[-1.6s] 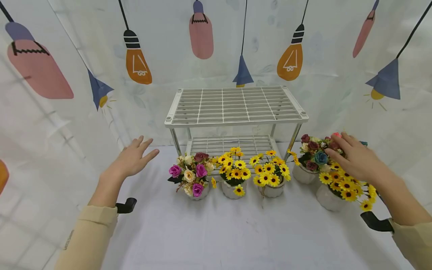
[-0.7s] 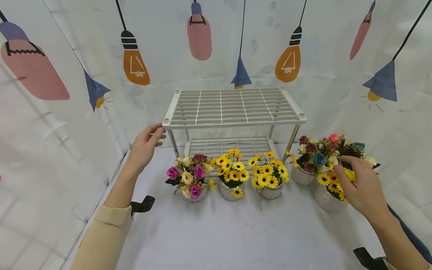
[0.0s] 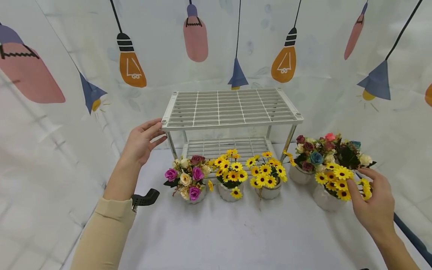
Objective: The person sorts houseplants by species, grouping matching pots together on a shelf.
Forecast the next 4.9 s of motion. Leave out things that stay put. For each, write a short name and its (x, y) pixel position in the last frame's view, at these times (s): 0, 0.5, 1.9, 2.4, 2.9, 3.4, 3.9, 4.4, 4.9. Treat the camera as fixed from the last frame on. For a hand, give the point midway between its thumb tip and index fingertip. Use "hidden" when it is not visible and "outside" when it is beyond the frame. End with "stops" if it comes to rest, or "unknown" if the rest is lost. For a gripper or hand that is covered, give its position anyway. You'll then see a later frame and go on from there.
white pot of yellow sunflowers: (335, 188) (335, 188) (335, 186) (335, 185) (335, 186) (342, 184) (333, 172) (321, 156) (298, 139)
right hand: (352, 176) (366, 196) (330, 192) (329, 190) (330, 192) (334, 189) (325, 179) (309, 168) (287, 151)

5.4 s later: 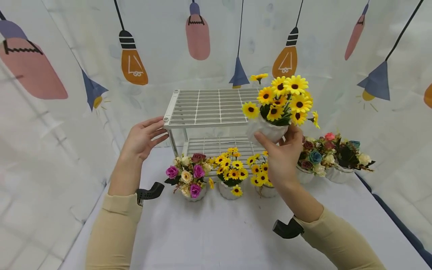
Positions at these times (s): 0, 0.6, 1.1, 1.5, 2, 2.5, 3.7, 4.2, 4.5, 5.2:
white pot of yellow sunflowers: (276, 112) (238, 86) (213, 76) (201, 77) (194, 77) stops
right hand: (264, 126) (229, 98) (204, 88) (194, 88) (189, 86) (188, 86) (234, 109) (264, 137) (270, 149) (302, 178)

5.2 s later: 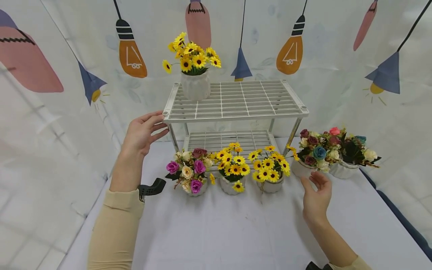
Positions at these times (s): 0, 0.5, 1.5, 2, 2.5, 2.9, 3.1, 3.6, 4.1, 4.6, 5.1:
white pot of burgundy and blue roses: (312, 154) (312, 154) (312, 154) (313, 153) (317, 152) (327, 151) (334, 147) (356, 128) (337, 86) (286, 66) (255, 61)
right hand: (304, 174) (311, 172) (304, 162) (304, 161) (309, 162) (317, 159) (323, 153) (337, 136) (316, 103) (272, 85) (245, 77)

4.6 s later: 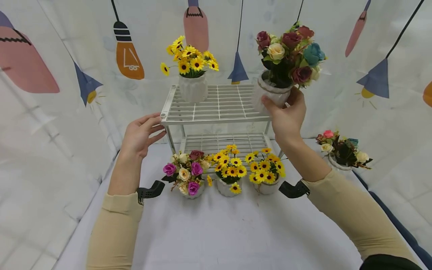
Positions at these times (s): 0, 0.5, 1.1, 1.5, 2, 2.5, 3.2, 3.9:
white pot of burgundy and blue roses: (283, 70) (252, 65) (238, 66) (232, 66) stops
right hand: (269, 88) (242, 80) (228, 79) (224, 79) (224, 80) (239, 94) (294, 136) (325, 165)

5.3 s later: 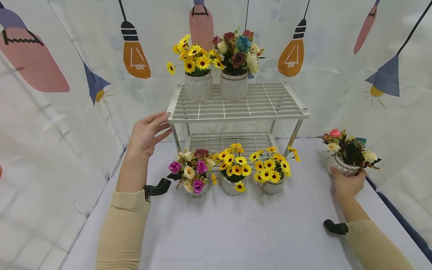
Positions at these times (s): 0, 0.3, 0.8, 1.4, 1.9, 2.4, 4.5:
white pot of coral and cream roses: (348, 155) (348, 156) (348, 150) (357, 131) (370, 107) (351, 81) (281, 68)
right hand: (344, 166) (345, 167) (341, 163) (350, 143) (360, 123) (340, 100) (273, 73)

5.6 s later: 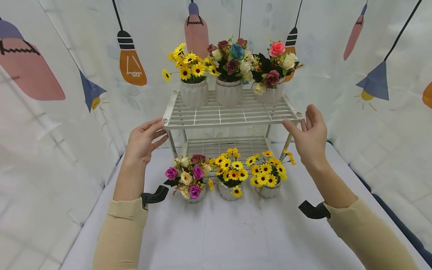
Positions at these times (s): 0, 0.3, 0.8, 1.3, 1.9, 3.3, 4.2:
white pot of yellow sunflowers: (268, 177) (268, 177) (268, 177) (268, 177) (269, 176) (270, 164) (263, 146)
right hand: (294, 112) (302, 133) (305, 160) (285, 181) (268, 186) (268, 173) (259, 153)

